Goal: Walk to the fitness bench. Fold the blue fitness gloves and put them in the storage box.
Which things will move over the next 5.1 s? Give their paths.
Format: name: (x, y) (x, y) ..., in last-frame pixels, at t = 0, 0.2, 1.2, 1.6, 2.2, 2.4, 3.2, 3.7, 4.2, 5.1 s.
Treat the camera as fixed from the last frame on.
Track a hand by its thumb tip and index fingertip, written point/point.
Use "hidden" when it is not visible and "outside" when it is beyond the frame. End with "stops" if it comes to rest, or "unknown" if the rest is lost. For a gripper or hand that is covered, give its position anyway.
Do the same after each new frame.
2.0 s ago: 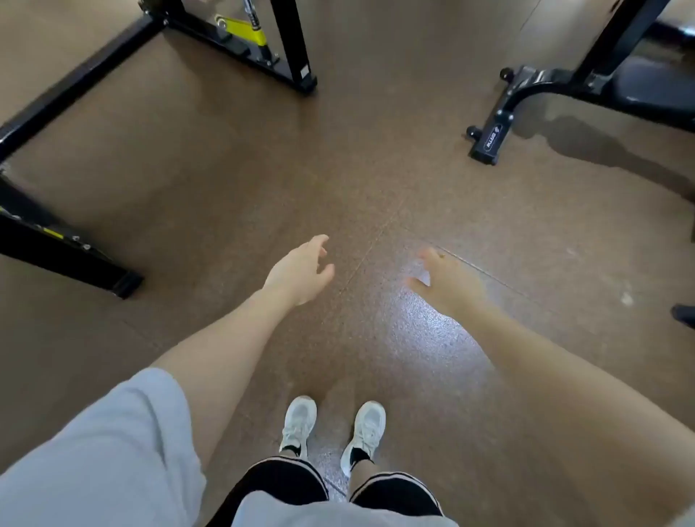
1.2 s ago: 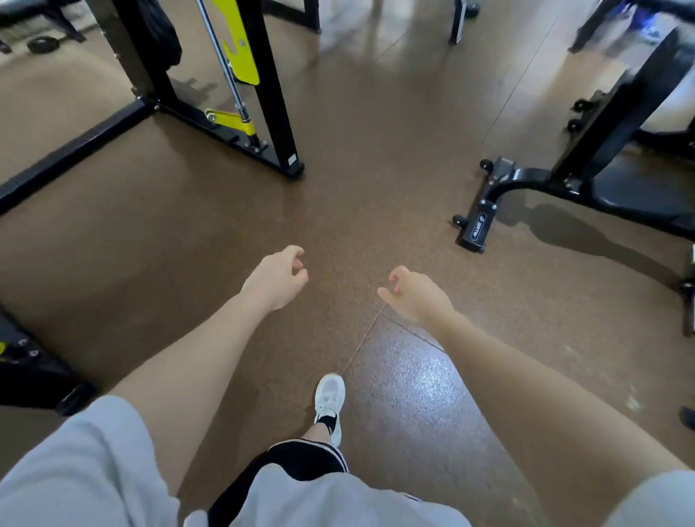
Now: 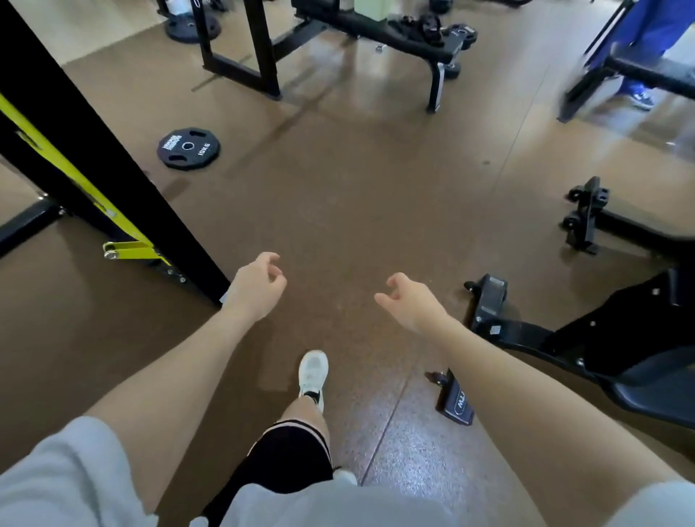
blue fingerless fitness glove: hidden hidden hidden hidden (428, 25) (428, 25) (428, 25) (428, 25) (428, 25) (431, 9)
left hand: (279, 272)/(276, 253) (289, 197)/(287, 185) (373, 20)/(370, 16) outside outside outside outside outside outside outside
right hand: (376, 292)/(389, 281) (364, 219)/(375, 215) (428, 24)/(433, 32) outside/(422, 6) outside outside outside outside outside/(433, 3) (438, 7)/(438, 9)

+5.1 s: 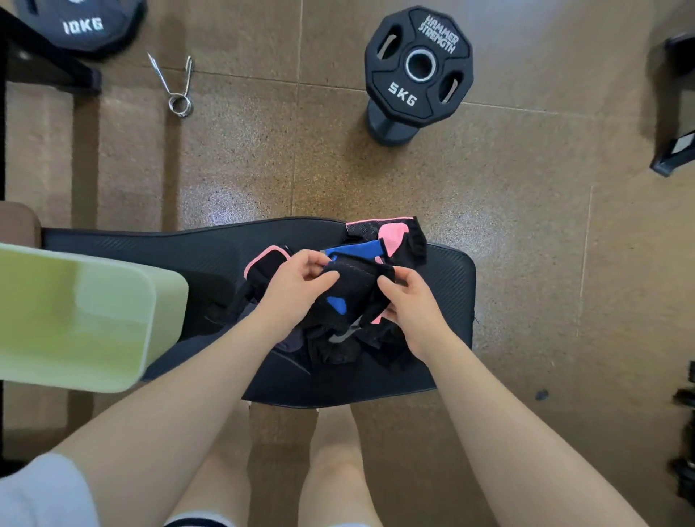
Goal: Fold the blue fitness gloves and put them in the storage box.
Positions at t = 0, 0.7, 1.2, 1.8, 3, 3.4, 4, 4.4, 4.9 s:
blue fingerless fitness glove: (347, 291) (241, 271) (278, 259) (280, 261) (284, 264) (256, 287) (279, 287) (299, 309) (317, 325)
blue fingerless fitness glove: (356, 252) (356, 252) (356, 252) (356, 252) (386, 261) (345, 309) stops
left hand: (339, 275)/(336, 265) (265, 299)/(261, 296) (299, 278)/(303, 257) (303, 281)/(308, 257) (293, 289)/(287, 276) (256, 316)/(247, 295) (273, 304)/(295, 271) (295, 297)/(297, 289) (298, 297)/(301, 276)
right hand: (376, 278)/(375, 271) (365, 309)/(341, 282) (363, 288)/(370, 270) (379, 283)/(372, 256) (380, 298)/(383, 284) (334, 329)/(332, 318) (306, 318)/(321, 297) (320, 299)/(318, 290) (326, 312)/(317, 287)

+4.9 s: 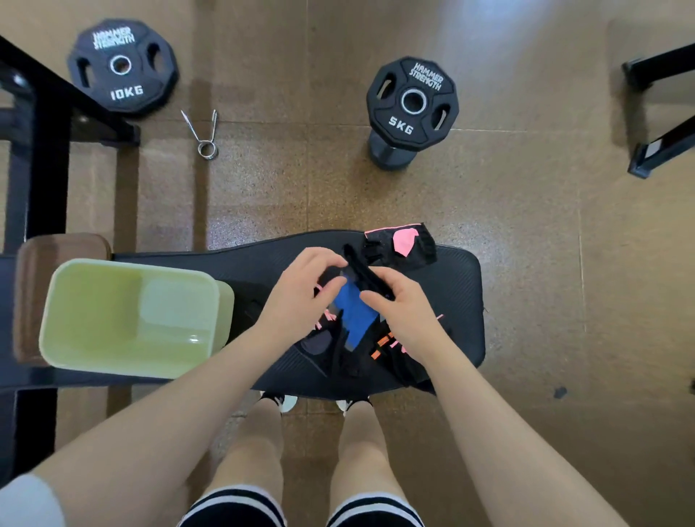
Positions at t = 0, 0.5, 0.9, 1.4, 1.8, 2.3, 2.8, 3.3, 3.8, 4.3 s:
blue fingerless fitness glove: (356, 302) (340, 329) (322, 325) (317, 338) (308, 330) (322, 315) (308, 321) (309, 337) (306, 337) (303, 339)
blue fingerless fitness glove: (377, 290) (377, 290) (377, 290) (377, 290) (377, 290) (371, 288) (368, 284) (349, 324) (345, 321) (336, 329)
left hand: (343, 276)/(343, 262) (326, 285)/(333, 278) (324, 297)/(320, 295) (299, 298)/(299, 300) (300, 283)/(305, 275) (313, 295)/(313, 282) (321, 323)/(328, 308) (315, 313)/(320, 310) (316, 311)/(322, 310) (302, 323)/(302, 312)
right hand: (363, 289)/(355, 270) (358, 296)/(342, 297) (330, 315)/(329, 292) (332, 317)/(325, 309) (339, 316)/(340, 315) (361, 326)/(356, 290) (386, 273)/(374, 265) (357, 306)/(352, 297) (334, 310)/(330, 311) (333, 313)/(331, 306)

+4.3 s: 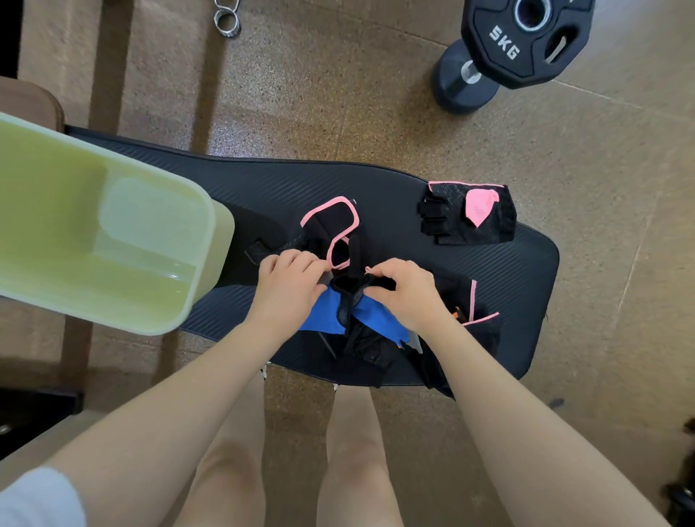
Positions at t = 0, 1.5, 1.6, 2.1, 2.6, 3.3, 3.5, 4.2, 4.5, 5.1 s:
blue fingerless fitness glove: (317, 308) (298, 274) (298, 273) (305, 259) (301, 210) (265, 133) (253, 150) (66, 216) (66, 216) (106, 201)
blue fingerless fitness glove: (382, 317) (361, 313) (360, 313) (346, 320) (338, 308) (288, 286) (296, 285) (170, 289) (151, 251) (189, 236)
left hand: (320, 286)/(322, 270) (347, 300)/(327, 284) (337, 297)/(324, 289) (332, 302)/(331, 293) (327, 264)/(325, 248) (289, 194)/(295, 199) (271, 198)/(300, 190) (64, 247)/(51, 220) (65, 244)/(57, 222) (124, 248)/(140, 196)
right hand: (366, 282)/(363, 272) (350, 271)/(342, 277) (352, 277)/(344, 280) (359, 258)/(343, 275) (343, 263)/(346, 253) (310, 218)/(320, 198) (345, 208)/(331, 190) (151, 234)/(168, 205) (151, 218)/(148, 192) (193, 262)/(185, 237)

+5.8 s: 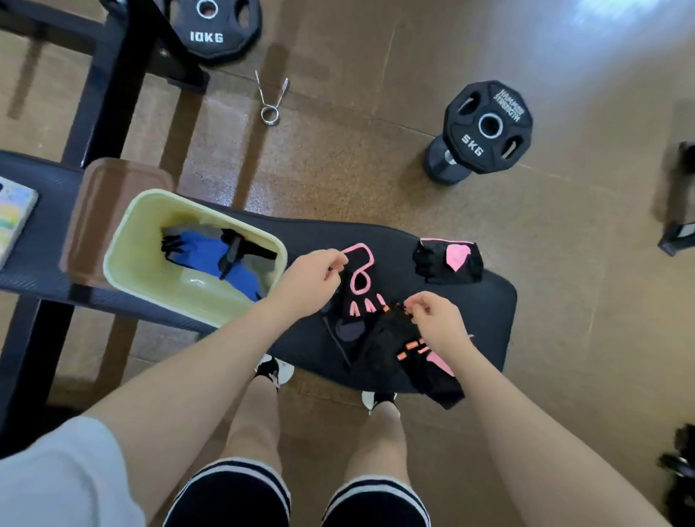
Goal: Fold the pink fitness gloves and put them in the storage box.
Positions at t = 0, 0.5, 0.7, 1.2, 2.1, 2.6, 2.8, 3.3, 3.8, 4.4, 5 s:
pink and black fingerless glove: (440, 369) (440, 369) (446, 365) (495, 328) (424, 298) (416, 289) (404, 289) (431, 325) (389, 413) (441, 388) (416, 398)
pink and black fingerless glove: (450, 260) (450, 260) (450, 260) (450, 260) (450, 260) (436, 261) (446, 271) (444, 306) (421, 367) (495, 354) (476, 362)
left hand: (330, 271)/(345, 262) (391, 333)/(401, 320) (406, 344)/(418, 322) (429, 323)/(433, 317) (401, 280)/(415, 276) (404, 273)/(410, 267) (399, 276)/(401, 280) (435, 340)/(437, 334) (372, 361)/(371, 352) (390, 378)/(411, 421) (389, 379)/(408, 401)
right hand: (420, 307)/(403, 306) (465, 355)/(459, 346) (453, 363)/(457, 333) (485, 336)/(494, 337) (481, 281)/(473, 274) (462, 269)/(456, 263) (471, 262)/(466, 255) (450, 293)/(421, 291) (417, 363)/(407, 352) (521, 353)/(528, 343) (502, 372)/(487, 369)

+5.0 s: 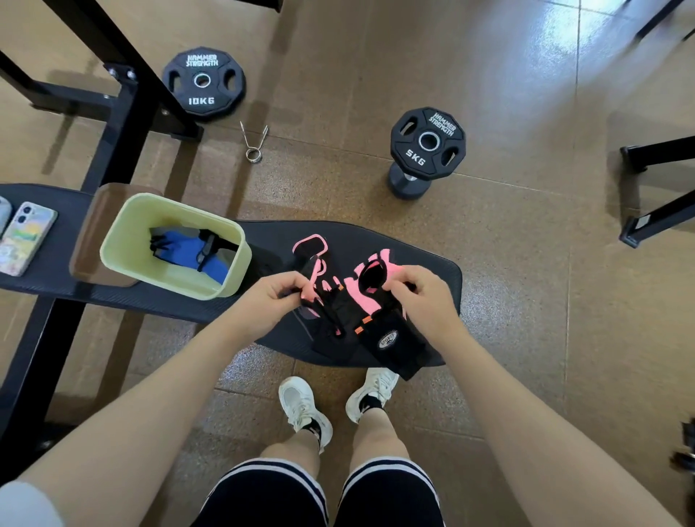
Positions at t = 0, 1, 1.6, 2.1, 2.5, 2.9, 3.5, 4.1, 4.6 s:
pink and black fingerless glove: (317, 299) (334, 335) (329, 298) (332, 312) stops
pink and black fingerless glove: (376, 283) (400, 327) (404, 310) (392, 326) (390, 326) (389, 333) (382, 336) (378, 340) (378, 343)
left hand: (305, 297)/(312, 303) (354, 312)/(358, 313) (344, 324)/(343, 321) (360, 333)/(355, 330) (360, 331)/(355, 330) (366, 326)/(368, 335) (363, 332)/(368, 329) (363, 335)/(368, 327) (349, 340)/(361, 335)
right hand: (396, 288)/(381, 284) (407, 307)/(386, 316) (383, 316)/(390, 304) (362, 332)/(369, 317) (364, 325)/(368, 312) (371, 325)/(372, 327) (368, 328)/(367, 319) (378, 325)/(377, 327) (393, 298)/(388, 307)

